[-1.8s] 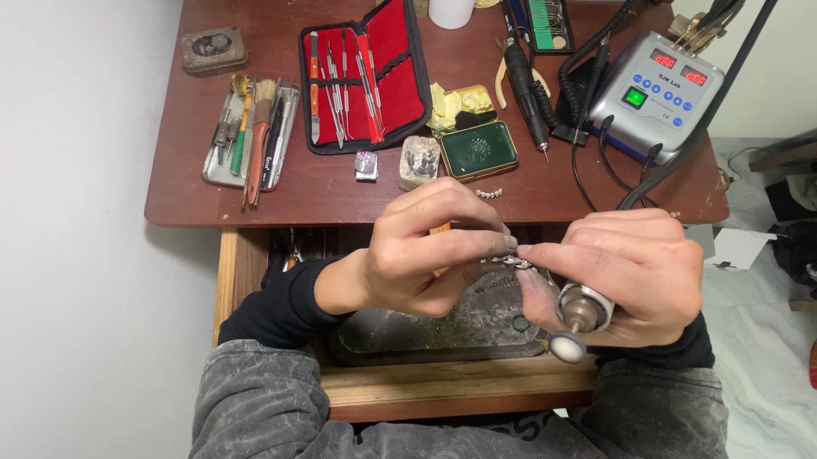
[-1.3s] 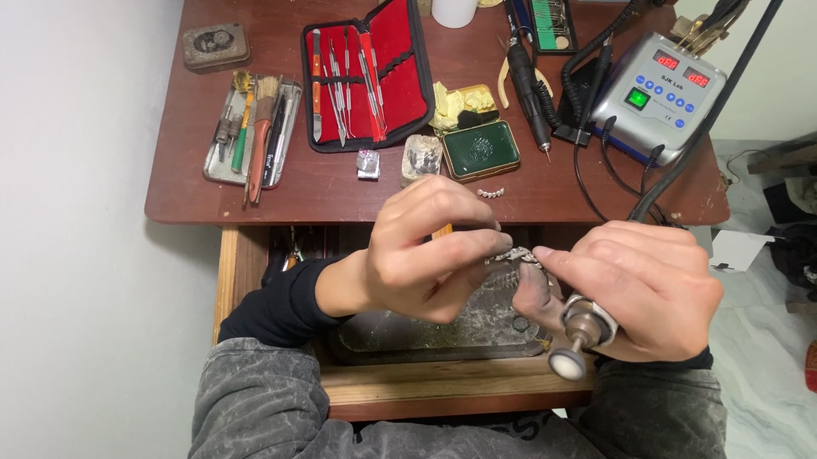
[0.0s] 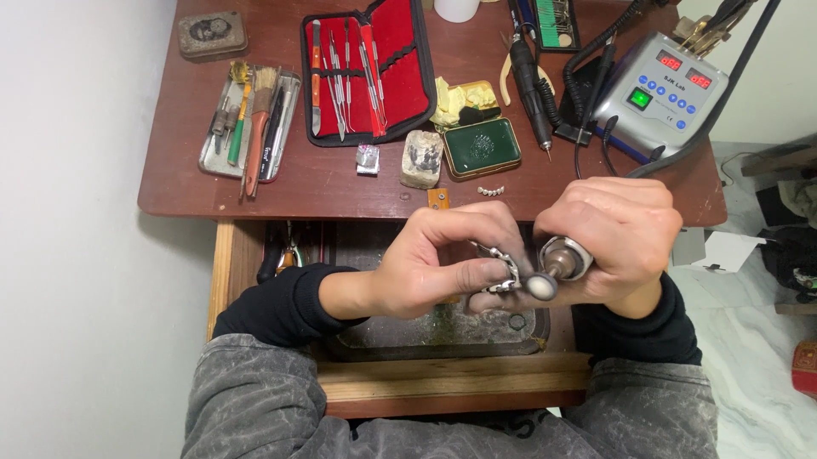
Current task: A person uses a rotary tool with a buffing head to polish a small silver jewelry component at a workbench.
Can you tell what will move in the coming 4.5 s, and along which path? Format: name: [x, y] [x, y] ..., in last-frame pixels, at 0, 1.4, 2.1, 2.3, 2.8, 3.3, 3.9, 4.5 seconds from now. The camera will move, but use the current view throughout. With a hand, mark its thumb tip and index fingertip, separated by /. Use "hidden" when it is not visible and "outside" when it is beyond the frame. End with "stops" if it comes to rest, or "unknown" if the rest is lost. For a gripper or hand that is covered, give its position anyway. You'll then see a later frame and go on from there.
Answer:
left hand: [505, 270]/[525, 268] [504, 282]/[518, 281] stops
right hand: [499, 298]/[543, 236] [487, 307]/[545, 246] [488, 302]/[543, 247] [488, 303]/[544, 250] [501, 307]/[549, 246] [489, 310]/[544, 244] [509, 312]/[540, 248] [495, 304]/[544, 244]

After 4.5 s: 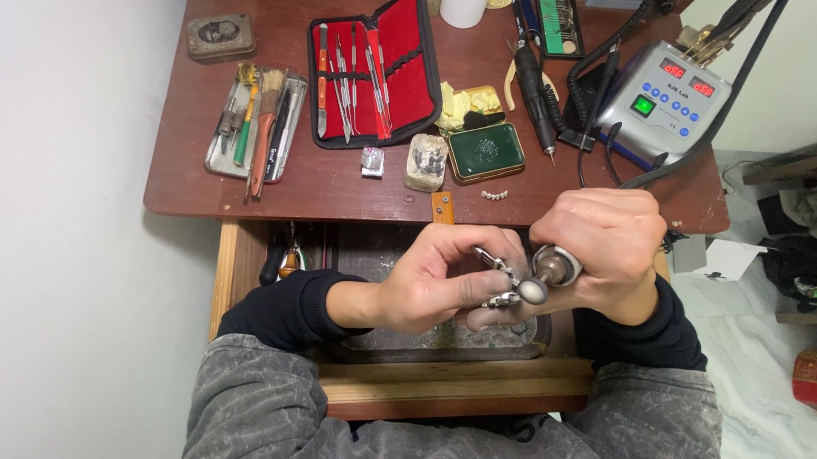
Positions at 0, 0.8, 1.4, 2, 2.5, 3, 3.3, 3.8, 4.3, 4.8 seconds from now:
rotary handpiece with buffing wheel: [555, 265] [563, 267] [554, 272] [553, 269] [552, 264] [556, 270] [555, 275] [554, 281] [554, 283] [558, 266]
right hand: [498, 307]/[546, 247] [516, 313]/[549, 250] [500, 308]/[543, 254] [499, 313]/[540, 253] [494, 313]/[542, 248] [499, 311]/[544, 254] [506, 310]/[540, 259] [521, 315]/[543, 260] [520, 312]/[545, 263] [499, 313]/[548, 250]

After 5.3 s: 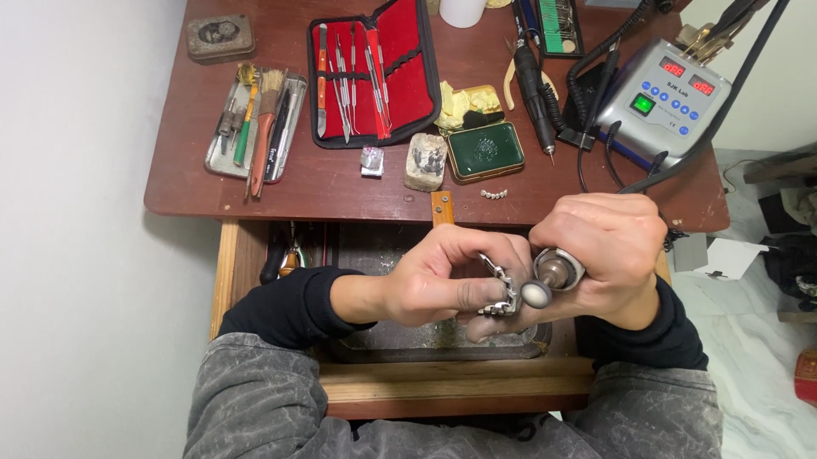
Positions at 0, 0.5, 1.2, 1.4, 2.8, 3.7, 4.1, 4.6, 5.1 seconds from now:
silver jewelry piece: [507, 287] [509, 284] [494, 243] [496, 239] [522, 251] [511, 278] [507, 283] stops
rotary handpiece with buffing wheel: [558, 269] [554, 279] [564, 296] [577, 299] [602, 306] [564, 263] [556, 269] [555, 279] [553, 281]
left hand: [501, 290]/[517, 292] [501, 287]/[516, 289] [497, 247]/[504, 230] [495, 240]/[498, 224] [491, 237]/[519, 238] [508, 279]/[519, 268] [503, 286]/[513, 282] [505, 295]/[518, 290] [508, 294]/[520, 289]
right hand: [492, 318]/[546, 254] [510, 306]/[545, 260] [502, 279]/[520, 245] [515, 250]/[527, 241] [524, 276]/[545, 254] [508, 301]/[548, 249] [513, 297]/[542, 254] [512, 306]/[542, 263] [513, 307]/[542, 264]

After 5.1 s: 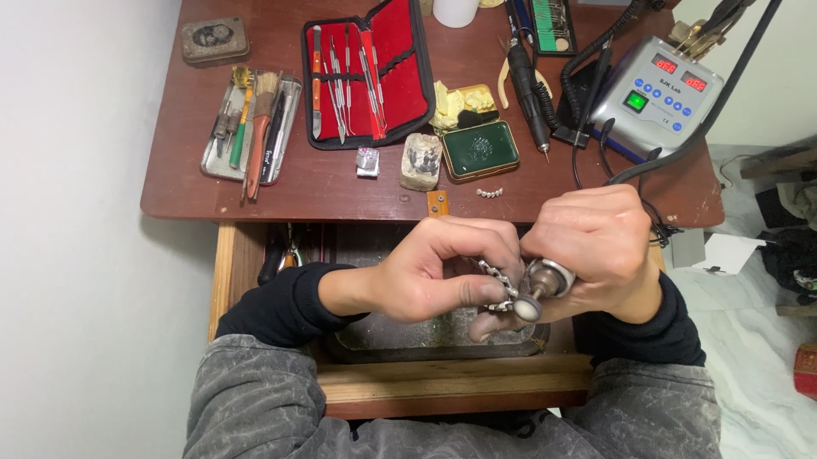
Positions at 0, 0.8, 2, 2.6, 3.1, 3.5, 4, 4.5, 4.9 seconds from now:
right hand: [508, 305]/[537, 262] [478, 317]/[531, 256] [492, 307]/[537, 252] [486, 295]/[531, 263] [483, 291]/[533, 260] [483, 314]/[540, 259] [492, 310]/[538, 263] [483, 313]/[538, 261] [483, 316]/[540, 258]

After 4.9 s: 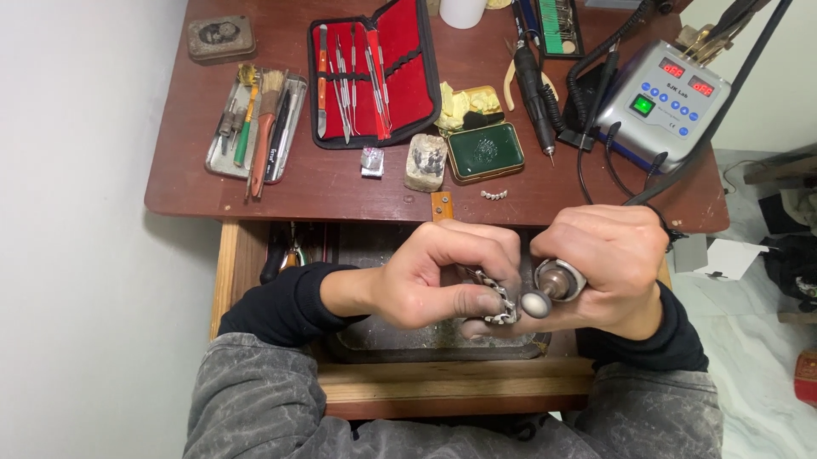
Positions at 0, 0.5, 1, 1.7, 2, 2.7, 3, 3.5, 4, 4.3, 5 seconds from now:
right hand: [487, 319]/[546, 261] [473, 338]/[541, 274] [500, 321]/[550, 274] [488, 325]/[543, 264] [497, 324]/[544, 269] [498, 321]/[544, 260] [490, 319]/[543, 261] [494, 317]/[539, 263] [506, 313]/[541, 264] stops

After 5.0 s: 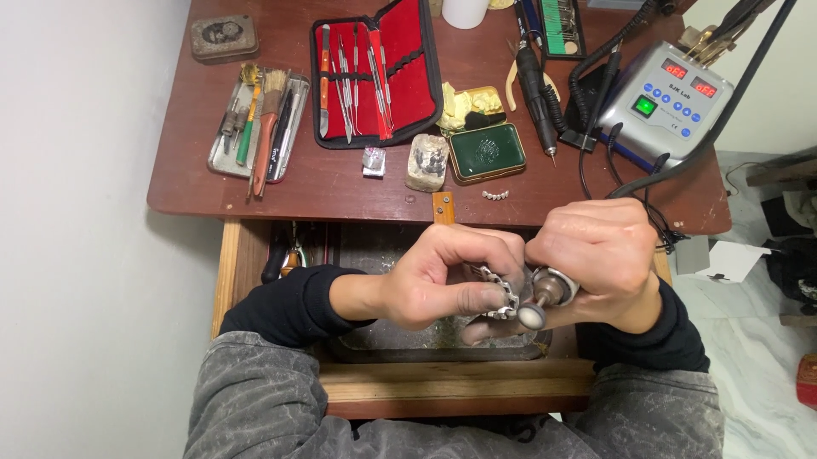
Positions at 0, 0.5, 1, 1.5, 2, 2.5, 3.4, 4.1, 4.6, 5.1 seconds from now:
silver jewelry piece: [506, 292] [502, 294] [502, 291] [500, 272] [524, 260] [526, 260] [511, 225] [512, 213] [480, 182] [423, 99]
rotary handpiece with buffing wheel: [551, 287] [557, 284] [550, 281] [593, 299] [597, 308] [617, 289] [578, 245] [566, 241] [548, 234] [497, 157]
left hand: [504, 298]/[516, 297] [496, 299]/[512, 301] [499, 297]/[513, 300] [499, 265]/[509, 258] [490, 253]/[512, 245] [506, 248]/[524, 240] [501, 221]/[506, 214] [498, 182]/[508, 190] [487, 172]/[486, 163] [414, 95]/[421, 84]
right hand: [512, 315]/[546, 269] [522, 314]/[541, 265] [500, 312]/[540, 263] [508, 293]/[534, 245] [527, 270]/[534, 243] [546, 262]/[547, 242] [517, 231]/[529, 224] [514, 218]/[524, 216] [473, 251]/[533, 228] [488, 173]/[484, 153]

